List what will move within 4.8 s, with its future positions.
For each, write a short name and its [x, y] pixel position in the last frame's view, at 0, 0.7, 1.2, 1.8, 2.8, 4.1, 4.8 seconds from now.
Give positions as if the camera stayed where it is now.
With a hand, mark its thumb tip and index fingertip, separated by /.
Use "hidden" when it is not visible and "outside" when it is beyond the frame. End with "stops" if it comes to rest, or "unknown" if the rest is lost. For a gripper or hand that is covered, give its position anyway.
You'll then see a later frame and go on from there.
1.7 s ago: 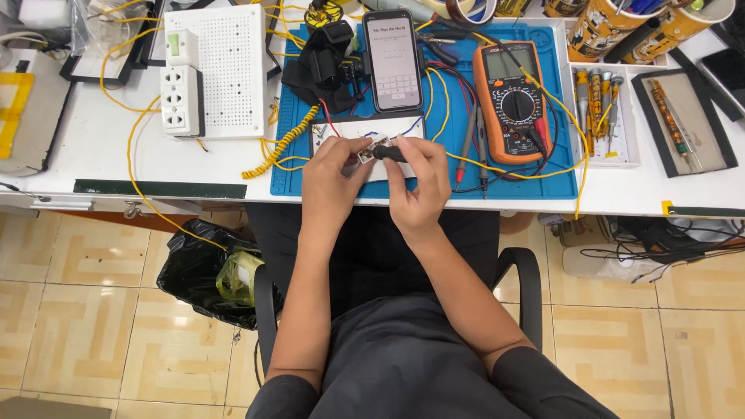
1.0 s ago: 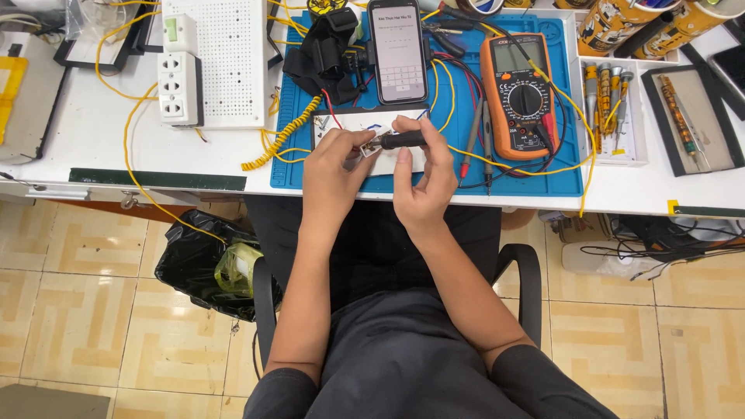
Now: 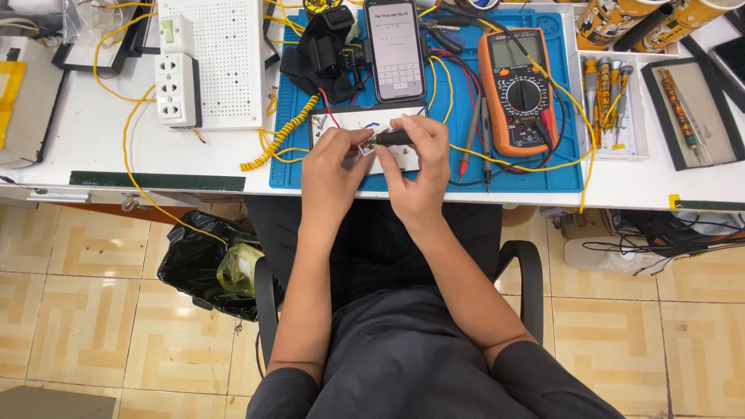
black-handled screwdriver: [392, 137] [405, 134] [412, 137] [445, 138] [443, 142] [460, 137] [458, 138]
small white plastic fuse holder: [364, 147] [368, 146] [369, 145] [373, 138] [374, 133] [347, 108] [376, 126]
left hand: [373, 152]/[371, 134] [374, 152]/[372, 133] [375, 151]/[371, 134] [367, 148]/[372, 129] [357, 141]/[375, 132] [337, 117]/[337, 100] [361, 136]/[368, 117]
right hand: [385, 143]/[412, 116] [395, 142]/[435, 109] [401, 141]/[442, 111] [438, 133]/[489, 100] [422, 136]/[413, 122] [461, 126]/[457, 125] [455, 130]/[452, 129]

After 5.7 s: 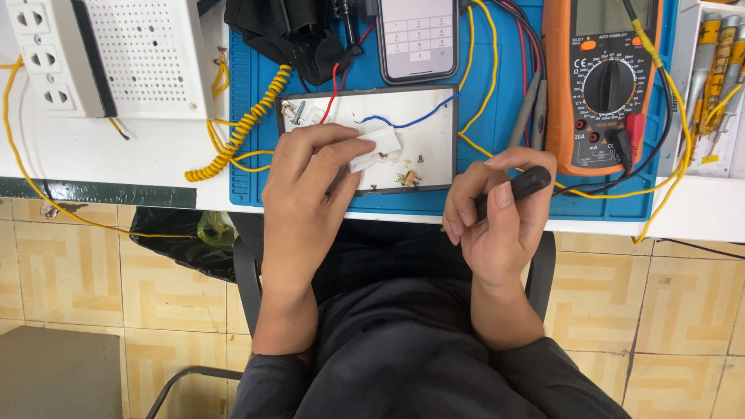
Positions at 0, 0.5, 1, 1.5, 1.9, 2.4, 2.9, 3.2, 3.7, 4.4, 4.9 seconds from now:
black-handled screwdriver: [503, 196] [510, 205] [490, 198] [509, 184] [511, 187] [512, 183] [523, 196] [517, 195] [475, 155] [457, 135] [529, 225]
small white plastic fuse holder: [372, 148] [382, 157] [384, 167] [389, 191] [389, 191] [389, 191] [389, 180] [352, 176] [364, 178] [378, 182] [399, 180]
short red wire: [333, 95] [333, 95] [333, 95] [336, 108] [403, 120] [393, 154] [386, 137] stops
left hand: [348, 156]/[368, 142] [381, 169]/[375, 138] [384, 174]/[383, 154] [326, 179]/[368, 166] [367, 163]/[409, 159] [368, 146]/[391, 133] [374, 192]/[377, 169] [343, 184]/[342, 169] [355, 181]/[352, 173] [368, 193]/[362, 174] [386, 190]/[396, 170]
right hand: [500, 184]/[492, 173] [518, 206]/[502, 194] [483, 197]/[501, 190] [528, 185]/[535, 157] [535, 186]/[541, 158] [530, 179]/[536, 153] [548, 190]/[548, 163] [538, 185]/[529, 159] [445, 166]/[465, 136] [455, 150]/[433, 110] [508, 220]/[563, 217]

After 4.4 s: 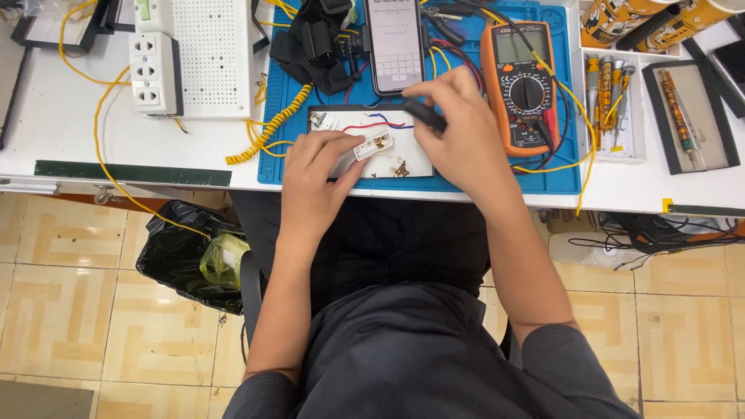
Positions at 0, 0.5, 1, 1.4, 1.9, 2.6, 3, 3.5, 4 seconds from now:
black-handled screwdriver: [424, 113] [466, 139] [428, 137] [407, 143] [400, 140] [393, 137] [393, 134] [384, 141] [400, 123]
left hand: [364, 158]/[360, 139] [377, 158]/[384, 138] [377, 158]/[382, 139] [375, 160]/[380, 142] [373, 162]/[373, 143] [372, 162]/[373, 142] [380, 159]/[379, 141] [378, 159]/[378, 140] [376, 163]/[377, 141]
right hand: [423, 125]/[406, 96] [454, 136]/[485, 130] [413, 137]/[435, 128] [388, 138]/[412, 127] [388, 139]/[404, 143] [406, 129]/[406, 152] [383, 117]/[409, 151] [372, 134]/[423, 139] [383, 100]/[398, 102]

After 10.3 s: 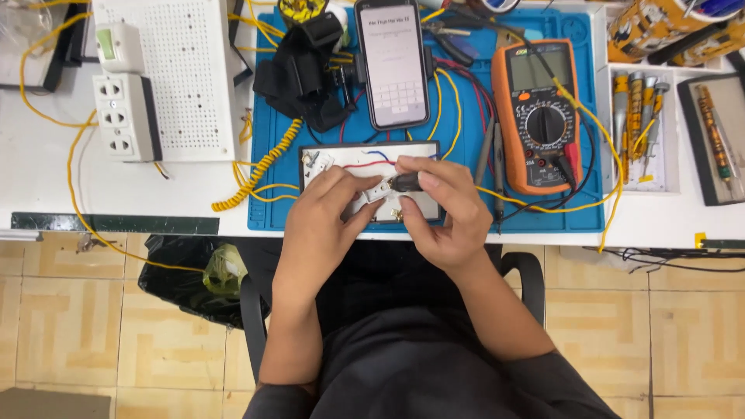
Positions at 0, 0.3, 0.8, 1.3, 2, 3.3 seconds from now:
black-handled screwdriver: [407, 183] [413, 183] [418, 177] [425, 177] [445, 185] [487, 174]
left hand: [381, 201]/[382, 182] [379, 203]/[379, 181] [378, 204]/[380, 183] [377, 203]/[380, 183] [369, 197]/[385, 192] [373, 206]/[369, 193]
right hand: [400, 193]/[417, 181] [413, 190]/[430, 175] [412, 183]/[437, 166] [417, 182]/[448, 167] [436, 188]/[483, 171] [476, 180]/[545, 151]

